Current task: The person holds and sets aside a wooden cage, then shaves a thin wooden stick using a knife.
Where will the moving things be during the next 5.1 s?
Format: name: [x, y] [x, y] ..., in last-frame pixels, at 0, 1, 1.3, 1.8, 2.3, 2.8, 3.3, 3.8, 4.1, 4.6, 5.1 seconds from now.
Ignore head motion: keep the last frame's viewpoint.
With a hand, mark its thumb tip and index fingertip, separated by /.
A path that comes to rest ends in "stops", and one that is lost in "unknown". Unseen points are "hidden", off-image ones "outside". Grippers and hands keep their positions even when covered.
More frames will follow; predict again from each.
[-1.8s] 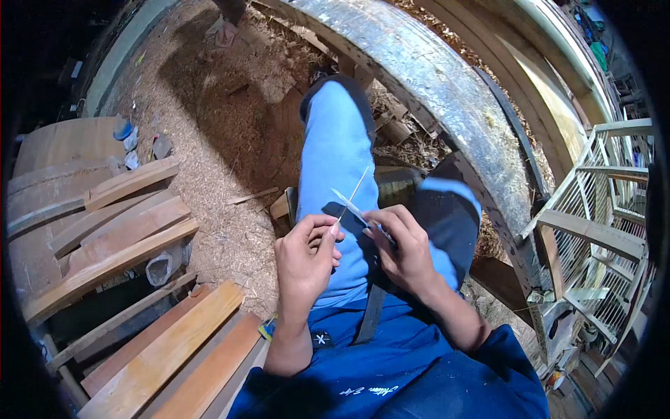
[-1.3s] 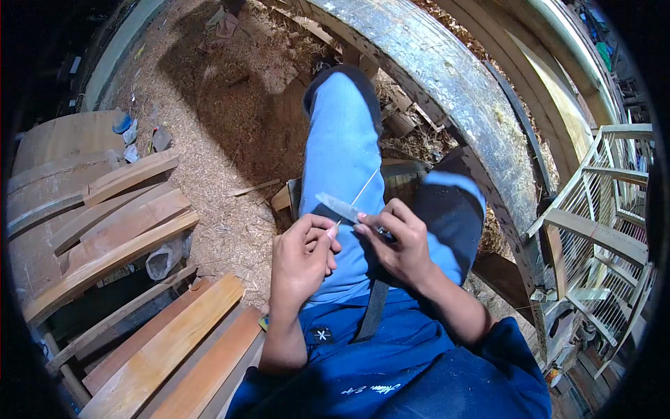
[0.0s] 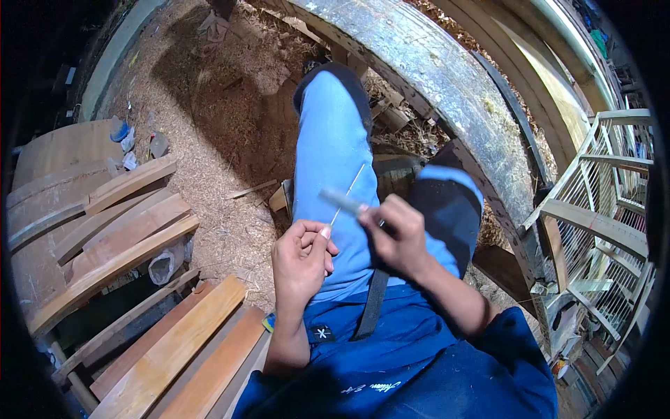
steel knife: [352, 206] [340, 230] [343, 230] [337, 233] [336, 233] [331, 237] [337, 225] [332, 229] [338, 216] [339, 207] [324, 223]
thin wooden stick: [342, 204] [343, 207] [341, 206] [340, 208] [339, 208] [339, 212] [338, 210] [336, 215] [330, 226] [323, 239] [329, 213]
left hand: [328, 229]/[329, 232] [327, 242]/[327, 246] [327, 242]/[327, 245] [328, 244]/[328, 248] [323, 244]/[325, 249] [324, 246]/[325, 250] [322, 247]/[324, 252] [320, 251]/[321, 256] [315, 260]/[317, 265] [310, 270]/[311, 274] [316, 251]/[317, 254]
right hand: [361, 218]/[369, 215] [354, 246]/[355, 237] [355, 244]/[357, 233] [356, 248]/[355, 241] [354, 246]/[354, 239] [352, 253]/[349, 244] [353, 242]/[353, 230] [351, 243]/[352, 239] [351, 231]/[354, 226] [352, 219]/[355, 212] [341, 240]/[340, 227]

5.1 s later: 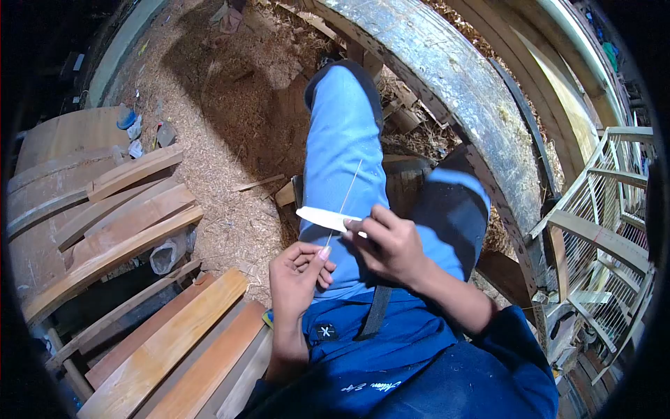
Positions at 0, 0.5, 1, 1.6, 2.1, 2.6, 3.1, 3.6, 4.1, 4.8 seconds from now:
steel knife: [336, 221] [351, 203] [348, 211] [361, 180] [359, 180] [354, 186] [344, 209] [338, 219] [340, 215] [347, 200]
thin wooden stick: [340, 212] [344, 202] [343, 205] [341, 214] [336, 219] [335, 218] [338, 209] [339, 206] [331, 218] [330, 221]
left hand: [325, 249]/[326, 252] [331, 234]/[331, 240] [328, 239]/[330, 244] [328, 247]/[330, 250] [322, 252]/[325, 256] [321, 248]/[325, 253] [321, 243]/[328, 247] [324, 244]/[329, 245] [316, 251]/[322, 252] [318, 254]/[322, 255]
right hand: [352, 239]/[352, 226] [367, 224]/[364, 205] [365, 228]/[363, 214] [372, 206]/[374, 189] [374, 202]/[372, 188] [370, 214]/[368, 197] [367, 232]/[360, 214] [363, 241]/[356, 229] [363, 234]/[357, 225] [362, 219]/[365, 212]

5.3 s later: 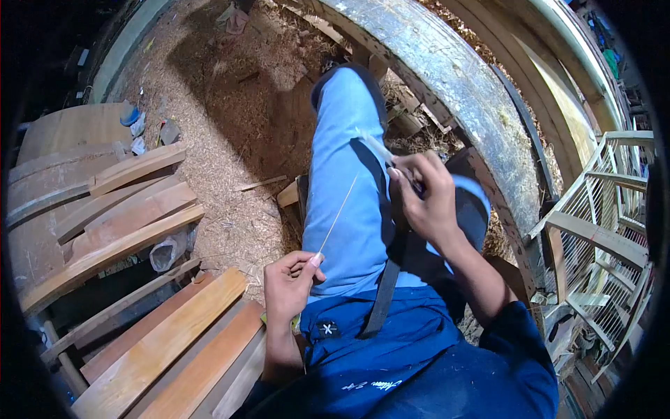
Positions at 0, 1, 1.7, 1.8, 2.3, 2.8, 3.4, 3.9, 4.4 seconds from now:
steel knife: [384, 156] [355, 209] [364, 189] [348, 219] [358, 201] [364, 184] [351, 202] [349, 191] [349, 192]
thin wooden stick: [332, 227] [339, 203] [358, 194] [359, 192] [358, 193] [354, 201] [342, 220] [333, 232] [331, 236]
left hand: [317, 256]/[320, 257] [315, 254]/[314, 252] [334, 237]/[336, 238] [333, 239]/[336, 240] [334, 242]/[337, 243] [332, 250]/[334, 254] [319, 267]/[319, 271] [309, 280]/[310, 283] [307, 286]/[308, 289]
right hand: [395, 173]/[398, 161] [376, 233]/[377, 223] [384, 217]/[382, 202] [375, 245]/[369, 229] [380, 233]/[377, 215] [383, 204]/[385, 201] [374, 219]/[375, 213] [374, 205]/[379, 206] [369, 205]/[375, 208]

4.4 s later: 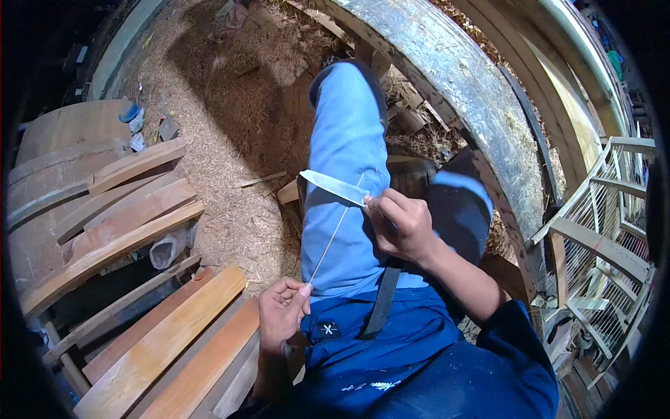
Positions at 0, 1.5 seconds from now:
steel knife: [351, 194] [366, 179]
right hand: [371, 207]/[378, 210] [386, 202]/[388, 196]

